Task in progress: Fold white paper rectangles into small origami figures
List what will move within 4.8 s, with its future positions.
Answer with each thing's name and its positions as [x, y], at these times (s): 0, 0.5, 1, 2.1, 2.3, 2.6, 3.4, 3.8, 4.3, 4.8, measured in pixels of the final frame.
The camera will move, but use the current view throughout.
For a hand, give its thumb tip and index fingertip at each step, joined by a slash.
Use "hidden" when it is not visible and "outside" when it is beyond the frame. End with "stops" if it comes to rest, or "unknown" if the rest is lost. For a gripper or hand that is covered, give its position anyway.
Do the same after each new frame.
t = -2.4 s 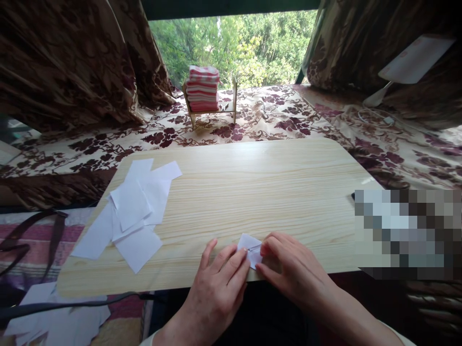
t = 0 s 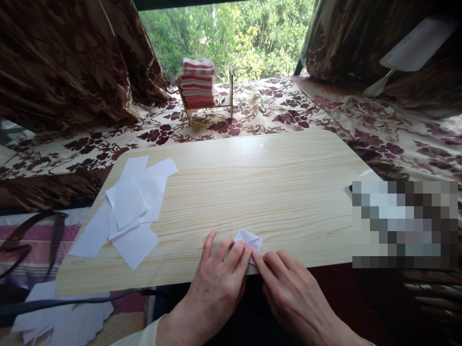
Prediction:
small folded white origami paper: [248, 244] [243, 252] stops
left hand: [246, 266]/[254, 251] [253, 278]/[251, 253] [246, 284]/[255, 257] [257, 292]/[254, 259] [250, 287]/[254, 257] [245, 284]/[252, 263] [243, 282]/[252, 260] [242, 282]/[251, 256] [248, 283]/[252, 258] [246, 280]/[252, 257]
right hand: [273, 275]/[253, 255] [276, 257]/[255, 248] [259, 262]/[249, 251] [264, 266]/[262, 271] [263, 263]/[259, 269] [259, 259]/[256, 264] [253, 247]/[254, 258] [253, 245]/[255, 255] [259, 249]/[251, 251] [271, 276]/[248, 253]

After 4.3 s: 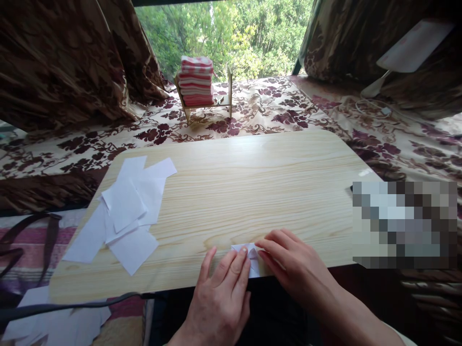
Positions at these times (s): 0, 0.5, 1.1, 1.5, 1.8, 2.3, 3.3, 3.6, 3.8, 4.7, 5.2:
small folded white origami paper: [247, 259] [246, 258] [250, 259] [249, 259] [250, 260] [255, 258] [256, 255] [257, 255] [257, 256] [260, 258] [262, 259]
left hand: [251, 287]/[255, 261] [249, 284]/[255, 259] [258, 288]/[255, 258] [243, 282]/[255, 257] [252, 279]/[254, 254] [251, 276]/[256, 252] [252, 284]/[262, 260] [250, 283]/[262, 261] [249, 283]/[260, 260] [256, 280]/[264, 259] [262, 289]/[264, 256]
right hand: [262, 251]/[253, 254] [274, 278]/[250, 256] [278, 257]/[252, 243] [269, 263]/[250, 254] [273, 251]/[256, 249] [266, 260]/[269, 267] [271, 257]/[268, 266] [273, 261]/[265, 266] [275, 262]/[267, 268] [290, 270]/[271, 257] [278, 266]/[268, 261]

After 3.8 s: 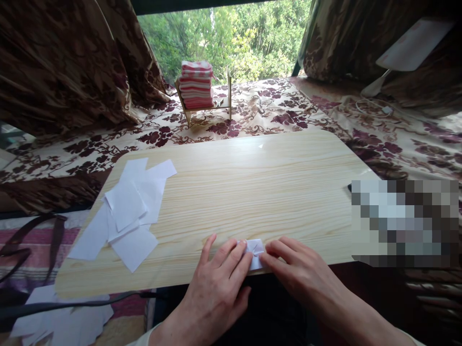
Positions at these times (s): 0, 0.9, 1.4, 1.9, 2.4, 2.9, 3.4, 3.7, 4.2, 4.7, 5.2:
left hand: [245, 280]/[256, 258] [252, 277]/[260, 257] [258, 286]/[260, 254] [260, 286]/[261, 253] stops
right hand: [270, 260]/[263, 266] [286, 268]/[267, 255] [273, 264]/[264, 259] [275, 262]/[262, 260] [270, 262]/[262, 265] [264, 247]/[265, 257] [263, 242]/[266, 255] [263, 242]/[266, 255] [269, 248]/[263, 250] [274, 272]/[254, 245] [277, 278]/[259, 253]

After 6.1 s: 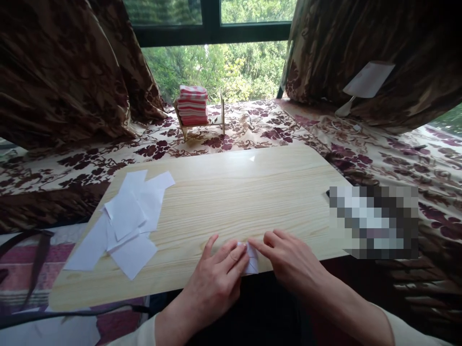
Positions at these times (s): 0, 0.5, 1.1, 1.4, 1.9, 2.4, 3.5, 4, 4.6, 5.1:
left hand: [241, 272]/[254, 258] [238, 280]/[246, 265] [240, 278]/[245, 261] [249, 280]/[249, 257] [236, 278]/[247, 262] [241, 279]/[244, 263] [244, 280]/[248, 258] [243, 280]/[248, 258] [238, 277]/[247, 255] [237, 275]/[247, 257]
right hand: [270, 250]/[249, 238] [265, 257]/[249, 241] [275, 268]/[253, 256] [269, 279]/[252, 265] [252, 248]/[242, 244] [250, 253]/[244, 250] [252, 254]/[251, 259] [247, 258]/[251, 265] [248, 263]/[249, 265] [259, 260]/[248, 260]

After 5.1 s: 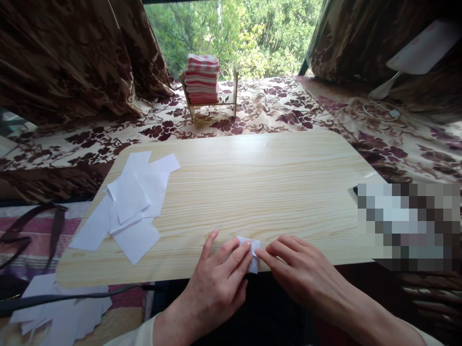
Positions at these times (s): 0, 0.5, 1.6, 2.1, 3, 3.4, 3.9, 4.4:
right hand: [271, 260]/[258, 259] [273, 268]/[256, 260] [273, 268]/[255, 263] [270, 260]/[262, 267] [258, 254]/[260, 262] [258, 246]/[262, 257] [257, 245]/[260, 257] [257, 244]/[262, 254]

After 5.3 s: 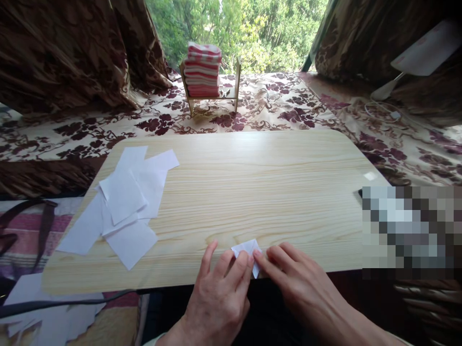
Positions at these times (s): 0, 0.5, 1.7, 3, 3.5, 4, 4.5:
left hand: [247, 280]/[257, 260] [245, 282]/[259, 265] [248, 292]/[258, 271] [248, 289]/[261, 262] [249, 290]/[260, 261] [246, 289]/[260, 261] [246, 288]/[261, 258]
right hand: [274, 270]/[252, 256] [277, 291]/[253, 275] [266, 256]/[256, 254] [262, 256]/[265, 261] [263, 255]/[263, 264] [265, 264]/[260, 267] [269, 266]/[262, 268]

